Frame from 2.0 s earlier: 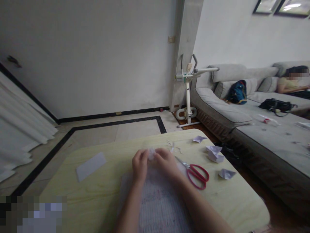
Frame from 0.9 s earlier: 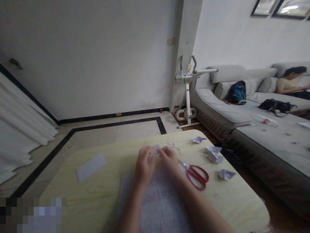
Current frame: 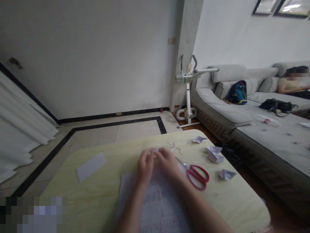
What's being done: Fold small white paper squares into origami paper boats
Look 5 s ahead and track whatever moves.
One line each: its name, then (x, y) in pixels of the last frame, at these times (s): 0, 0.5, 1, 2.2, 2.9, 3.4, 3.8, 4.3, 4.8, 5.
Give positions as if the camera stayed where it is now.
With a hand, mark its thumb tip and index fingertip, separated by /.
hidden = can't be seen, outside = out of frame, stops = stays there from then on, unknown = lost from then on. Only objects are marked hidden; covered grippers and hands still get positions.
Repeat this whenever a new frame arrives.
left hand: (153, 152)/(153, 149) (151, 152)/(152, 148) (156, 155)/(155, 147) (154, 155)/(155, 154) (154, 155)/(155, 153) (153, 153)/(154, 151) (153, 152)/(155, 152) (151, 152)/(151, 153) (149, 153)/(150, 158) (151, 154)/(152, 158)
right hand: (156, 152)/(156, 155) (157, 153)/(155, 152) (160, 153)/(158, 149) (157, 155)/(157, 156) (158, 154)/(157, 156) (158, 153)/(157, 154) (157, 153)/(156, 149) (159, 150)/(157, 149) (156, 159)/(155, 153) (157, 155)/(156, 153)

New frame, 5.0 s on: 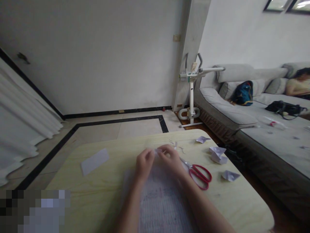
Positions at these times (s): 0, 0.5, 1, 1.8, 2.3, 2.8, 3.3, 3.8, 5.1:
left hand: (154, 151)/(155, 156) (155, 152)/(157, 154) (154, 153)/(156, 156) (156, 155)/(159, 155) (159, 153)/(160, 152) (157, 151)/(158, 151) stops

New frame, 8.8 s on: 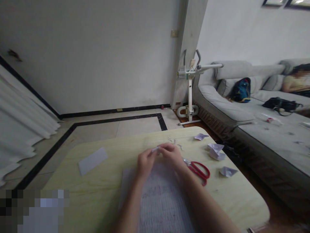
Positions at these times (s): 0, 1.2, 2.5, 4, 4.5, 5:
left hand: (158, 150)/(160, 151) (156, 149)/(158, 153) (155, 149)/(156, 152) (159, 152)/(160, 144) stops

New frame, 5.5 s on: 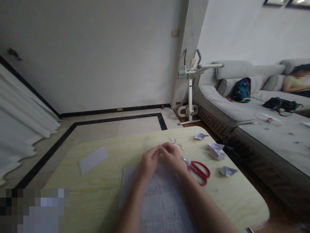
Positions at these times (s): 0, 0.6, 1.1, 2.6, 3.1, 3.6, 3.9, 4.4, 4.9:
left hand: (160, 150)/(162, 146) (159, 149)/(157, 144) (156, 147)/(155, 144) (156, 149)/(157, 147) (157, 150)/(159, 146) (157, 152)/(160, 149) (158, 152)/(161, 148) (162, 155)/(162, 145) (154, 149)/(156, 142)

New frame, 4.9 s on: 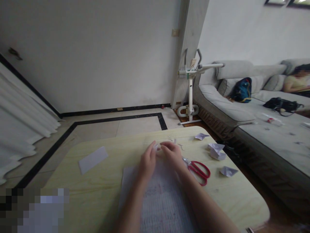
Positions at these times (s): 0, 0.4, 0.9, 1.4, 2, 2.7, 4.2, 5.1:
left hand: (154, 149)/(156, 142) (155, 149)/(156, 142) (159, 149)/(160, 150) (156, 148)/(157, 149) (158, 149)/(160, 150) (155, 149)/(154, 157) (158, 152)/(157, 161) (154, 149)/(154, 160)
right hand: (162, 147)/(160, 145) (161, 149)/(159, 151) (161, 147)/(160, 149) (161, 145)/(161, 151) (161, 146)/(161, 151) (159, 147)/(160, 153) (161, 149)/(163, 155) (160, 148)/(162, 155)

